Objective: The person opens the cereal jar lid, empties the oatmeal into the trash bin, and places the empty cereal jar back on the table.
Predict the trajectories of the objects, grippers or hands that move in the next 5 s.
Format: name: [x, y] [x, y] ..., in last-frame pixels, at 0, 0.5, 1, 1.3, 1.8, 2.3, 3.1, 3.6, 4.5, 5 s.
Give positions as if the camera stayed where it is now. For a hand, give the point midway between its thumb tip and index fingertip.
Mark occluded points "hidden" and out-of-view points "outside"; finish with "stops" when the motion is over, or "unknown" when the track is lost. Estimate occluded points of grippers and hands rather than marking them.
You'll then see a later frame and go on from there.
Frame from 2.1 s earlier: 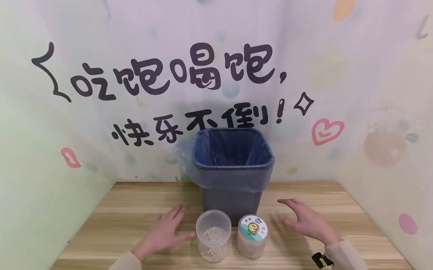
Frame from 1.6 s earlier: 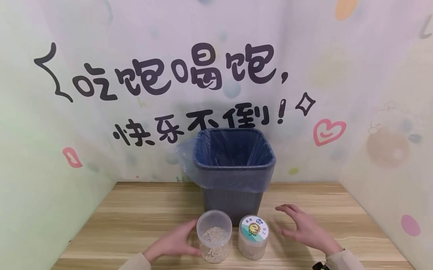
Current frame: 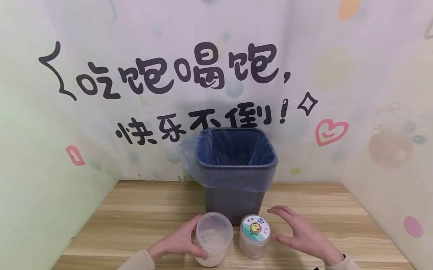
clear plastic cereal jar: [213, 241] [214, 234] [214, 236] [215, 238] [215, 242] [213, 246] [208, 251] [210, 244] [210, 246] [204, 247]
translucent round jar lid: [215, 231] [219, 225] [226, 229] [228, 229] [229, 235] [227, 240] [223, 246] [224, 239] [224, 242] [229, 244]
left hand: [210, 236] [213, 229] [218, 230] [219, 231] [221, 236] [222, 242] [218, 244] [219, 242] [218, 243] [211, 243]
right hand: [269, 222] [248, 224] [229, 227] [224, 231] [221, 232] [219, 243] [220, 248] [215, 231] [213, 248] [218, 255]

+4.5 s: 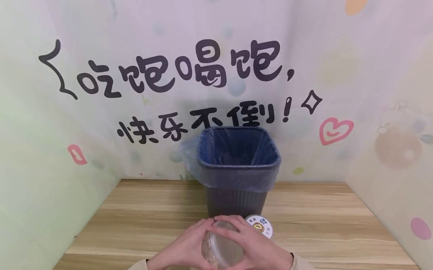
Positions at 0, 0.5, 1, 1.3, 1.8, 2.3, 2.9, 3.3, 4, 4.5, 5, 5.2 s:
clear plastic cereal jar: [212, 247] [205, 247] [198, 244] [196, 240] [184, 237] [184, 233] [184, 229] [181, 227] [177, 220] [177, 223] [180, 225] [180, 226]
translucent round jar lid: [226, 243] [231, 246] [251, 228] [269, 222] [289, 217] [287, 218] [283, 219] [284, 220] stops
left hand: [220, 244] [213, 244] [203, 238] [198, 234] [187, 230] [187, 227] [187, 223] [183, 222] [181, 213] [178, 214] [181, 217] [181, 219]
right hand: [214, 249] [219, 257] [239, 235] [256, 227] [277, 218] [276, 218] [271, 218] [271, 220] [277, 192] [284, 153] [271, 140] [268, 141]

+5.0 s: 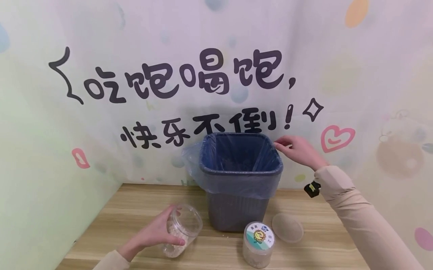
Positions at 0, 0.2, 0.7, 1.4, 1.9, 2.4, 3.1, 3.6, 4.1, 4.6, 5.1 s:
clear plastic cereal jar: [181, 230] [181, 231] [177, 229] [165, 188] [180, 149] [194, 137] [198, 135] [197, 135] [195, 134] [199, 133] [200, 133]
left hand: [182, 222] [182, 224] [178, 221] [167, 181] [183, 143] [198, 133] [205, 133] stops

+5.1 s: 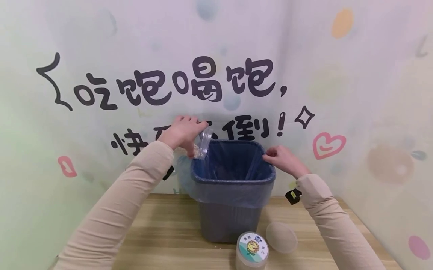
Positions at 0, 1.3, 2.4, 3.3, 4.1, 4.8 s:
clear plastic cereal jar: [192, 140] [197, 140] [199, 140] stops

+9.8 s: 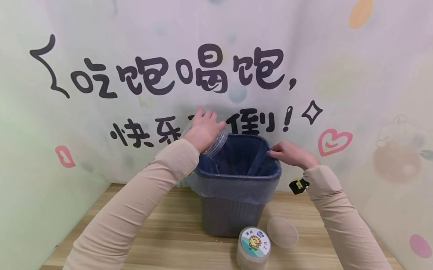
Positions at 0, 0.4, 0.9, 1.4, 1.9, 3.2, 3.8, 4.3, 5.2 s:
clear plastic cereal jar: [207, 136] [207, 135] [206, 136] [208, 136] [208, 136] [211, 131] [213, 131] [222, 136] [207, 136]
left hand: [212, 137] [214, 133] [213, 136] [221, 131] [219, 131] [224, 131] [224, 129] [229, 135] [213, 136]

